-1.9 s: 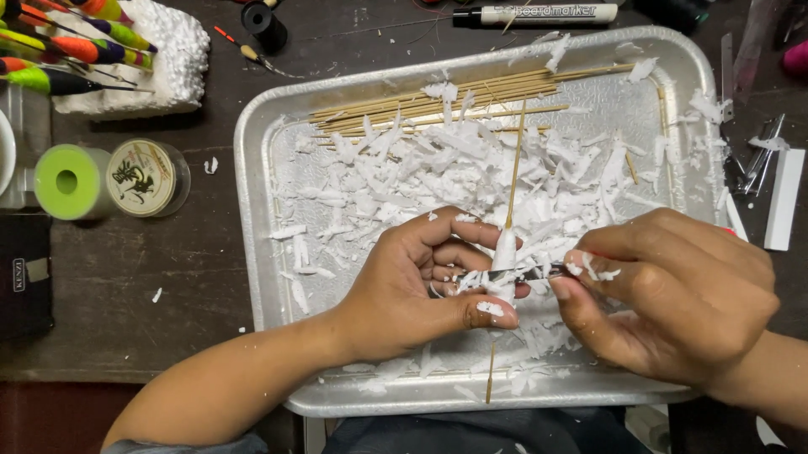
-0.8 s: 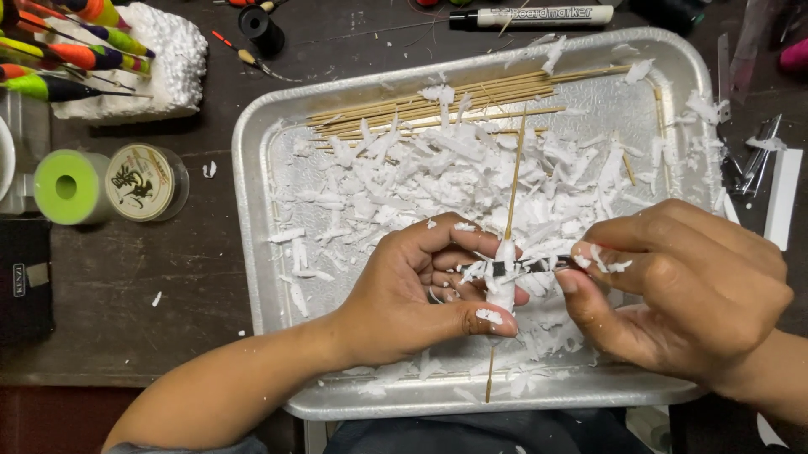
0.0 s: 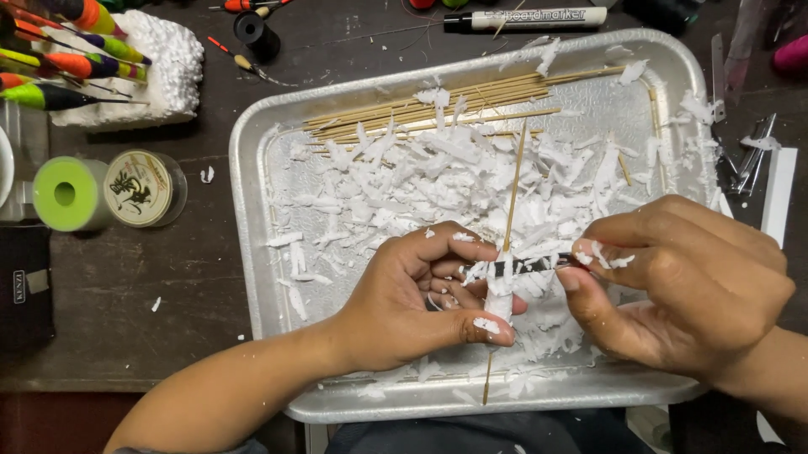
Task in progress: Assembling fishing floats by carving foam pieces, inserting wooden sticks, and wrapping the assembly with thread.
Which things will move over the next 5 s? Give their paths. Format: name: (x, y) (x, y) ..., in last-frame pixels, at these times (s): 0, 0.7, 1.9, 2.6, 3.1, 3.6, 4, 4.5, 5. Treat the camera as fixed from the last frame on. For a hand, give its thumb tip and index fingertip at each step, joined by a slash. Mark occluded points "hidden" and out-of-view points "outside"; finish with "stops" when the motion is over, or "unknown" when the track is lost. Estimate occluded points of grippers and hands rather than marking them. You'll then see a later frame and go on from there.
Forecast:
white foam float on a wooden stick: (500, 288) (504, 291) (491, 262) (498, 277) (500, 284) (504, 288) (507, 293) (504, 290) (503, 281)
red utility knife: (569, 260) (592, 255) (558, 269) (567, 266) (575, 259) (582, 256) (584, 255) (620, 240) (566, 273)
left hand: (504, 338)/(500, 267) (516, 355)/(493, 276) (495, 303)/(488, 235) (501, 317)/(495, 252) (504, 322)/(500, 257) (506, 328)/(504, 254) (507, 336)/(504, 262) (506, 327)/(504, 259) (502, 316)/(512, 255)
right hand: (567, 270)/(617, 277) (512, 294)/(527, 270) (537, 278)/(577, 273) (549, 276)/(595, 281) (558, 269)/(603, 273) (561, 264)/(606, 268) (565, 265)/(604, 263) (580, 244)/(607, 229) (548, 281)/(599, 287)

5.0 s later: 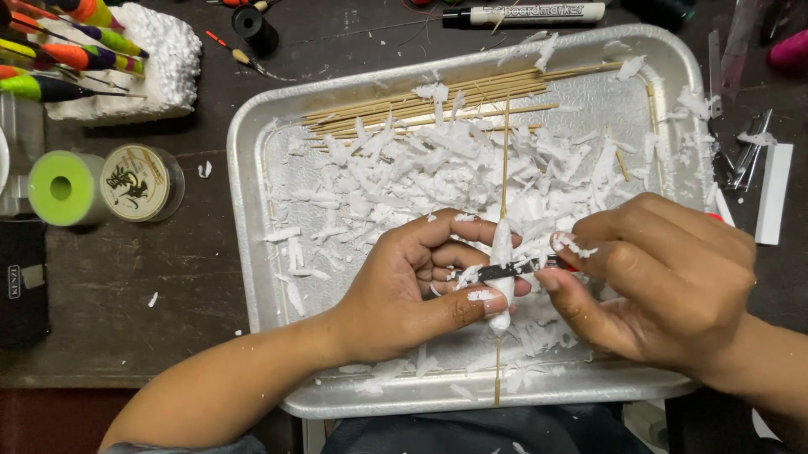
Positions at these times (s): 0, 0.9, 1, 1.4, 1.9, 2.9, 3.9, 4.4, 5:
white foam float on a wooden stick: (501, 271) (506, 282) (507, 281) (508, 285) (505, 285) (496, 254) (504, 276) (506, 272) (507, 279)
red utility knife: (564, 262) (583, 248) (581, 253) (582, 252) (639, 216) (558, 250) (578, 247) (561, 266) (567, 262)
left hand: (500, 306)/(510, 246) (503, 315)/(507, 254) (505, 318)/(516, 262) (504, 324)/(515, 268) (501, 315)/(518, 260) (494, 281)/(505, 217) (498, 306)/(508, 248) stops
right hand: (546, 270)/(597, 277) (564, 256)/(606, 257) (559, 263)/(599, 262) (562, 264)/(605, 264) (599, 219)/(613, 210) (539, 259)/(576, 254) (565, 255)/(608, 263) (549, 273)/(599, 279) (556, 271)/(609, 275)

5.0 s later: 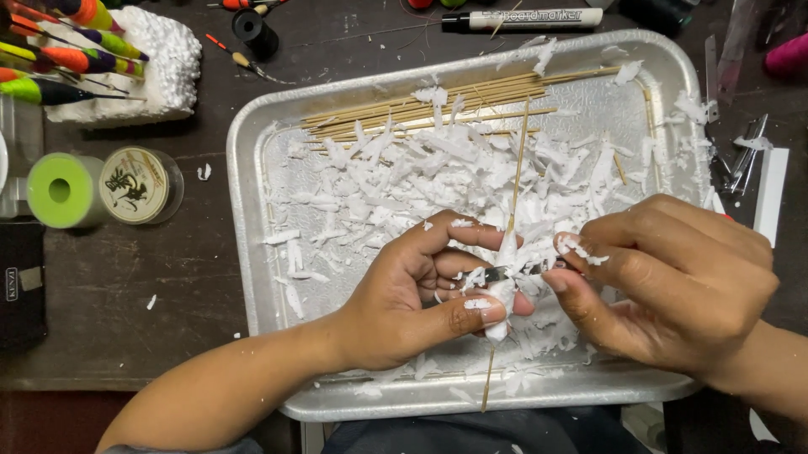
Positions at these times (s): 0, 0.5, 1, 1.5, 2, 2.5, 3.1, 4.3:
white foam float on a wooden stick: (502, 280) (502, 284) (505, 289) (506, 292) (509, 295) (494, 268) (495, 264) (504, 278)
red utility knife: (562, 264) (580, 250) (577, 250) (575, 250) (592, 239) (583, 258) (584, 258) (560, 266)
left hand: (496, 312)/(507, 251) (496, 316)/(503, 255) (499, 320)/(509, 258) (502, 322)/(513, 260) (503, 326)/(515, 267) (482, 284)/(485, 246) (477, 275)/(487, 233) (497, 304)/(498, 249)
right hand: (551, 272)/(604, 276) (570, 259)/(614, 267) (566, 258)/(610, 271) (562, 260)/(608, 269) (572, 247)/(616, 253) (559, 270)/(593, 262) (558, 265)/(587, 256) (549, 273)/(597, 282)

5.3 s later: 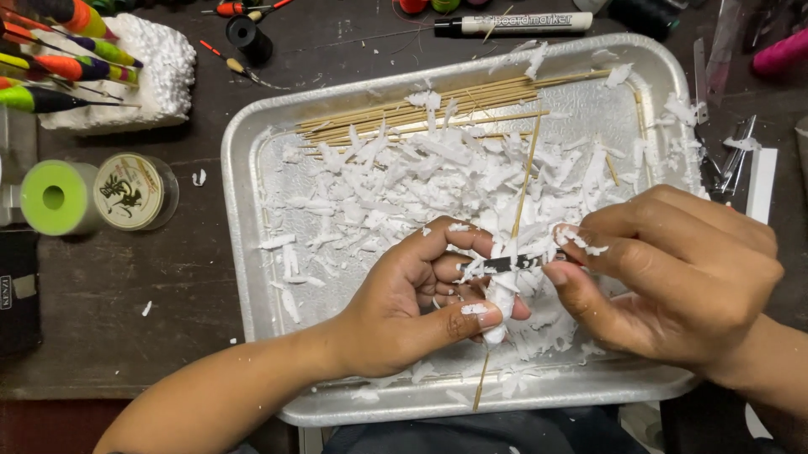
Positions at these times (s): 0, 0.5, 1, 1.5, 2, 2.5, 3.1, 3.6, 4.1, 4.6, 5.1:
white foam float on a wooden stick: (501, 290) (501, 290) (480, 265) (467, 228) (423, 209) (424, 223) (465, 250) (554, 231) (639, 224) (623, 234) (547, 247)
red utility knife: (563, 256) (584, 232) (655, 168) (592, 163) (641, 151) (631, 150) (629, 175) stops
left hand: (492, 318)/(494, 263) (494, 316)/(483, 263) (471, 282)/(505, 225) (468, 261)/(475, 207) (433, 237)/(425, 200) (431, 248)/(410, 213) (466, 281)/(446, 245) (405, 198)/(425, 231) (416, 243)/(375, 256) (360, 272)/(388, 207) (391, 221)/(349, 224)
right hand: (552, 261)/(600, 271) (569, 239)/(604, 242) (619, 157)/(618, 142) (573, 174)/(597, 151) (626, 155)/(625, 132) (623, 159)/(617, 136) (644, 265)/(614, 188) (644, 222)/(651, 209) (750, 192)/(787, 185) (744, 199)/(747, 175) (650, 194)/(641, 175)

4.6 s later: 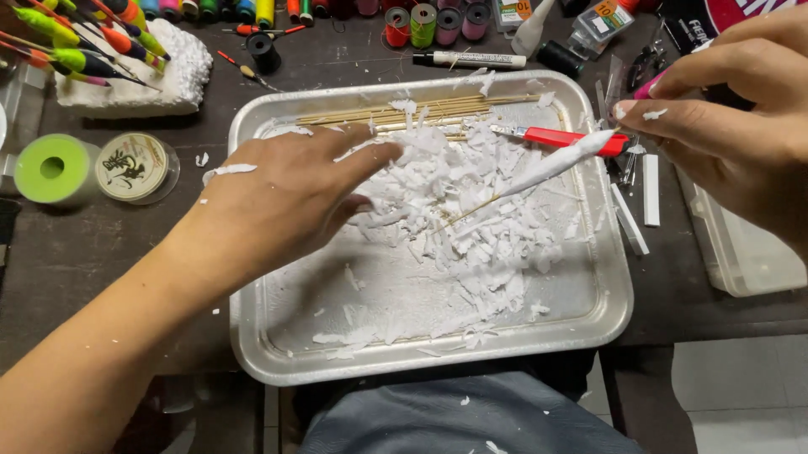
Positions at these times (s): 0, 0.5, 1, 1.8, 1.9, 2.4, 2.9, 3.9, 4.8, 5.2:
white foam float on a wooden stick: (558, 163) (507, 170) (481, 174) (390, 123) (404, 134) (448, 133) (465, 137) (449, 167) (431, 138) (424, 123)
left hand: (360, 207)/(389, 147) (397, 136)/(359, 155) (388, 149)/(426, 105) (396, 144)/(402, 104) (412, 155)/(414, 119) (389, 141)/(400, 215) (402, 229)/(427, 146) (440, 179)/(435, 156) (417, 151)/(401, 133) (391, 130)/(394, 109)
right hand: (626, 124)/(627, 111) (571, 120)/(564, 109) (540, 119)/(536, 113) (495, 129)/(500, 121) (469, 160)/(459, 127) (464, 160)/(481, 135) (478, 148)/(506, 135) (445, 182)/(451, 155) (480, 157)/(493, 122) (482, 131)/(486, 132)

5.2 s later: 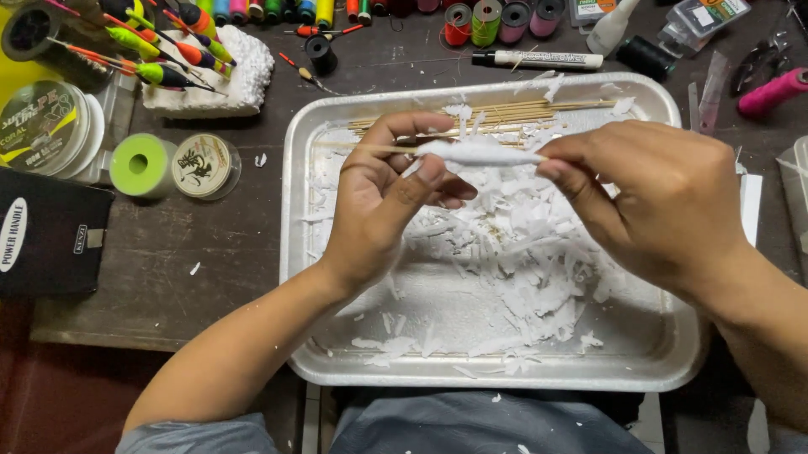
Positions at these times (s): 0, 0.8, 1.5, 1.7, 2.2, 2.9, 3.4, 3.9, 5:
white foam float on a wooden stick: (477, 153) (520, 88) (565, 67) (461, 190) (459, 125) (566, 42) (509, 107) (487, 126) (490, 160)
left hand: (439, 166)/(445, 137) (410, 245)/(425, 262) (548, 387)/(475, 339) (551, 326)/(500, 315) (539, 292)/(525, 281) (480, 296)/(514, 288) (494, 137)/(529, 92) (471, 129)/(503, 95) (463, 135)/(483, 115)
right hand: (542, 163)/(546, 160) (574, 121)/(567, 151) (586, 144)/(567, 190) (520, 265)/(504, 279) (527, 183)/(520, 185) (598, 104)/(584, 151) (543, 171)/(528, 194) (521, 197)/(510, 206) (540, 192)/(532, 172)

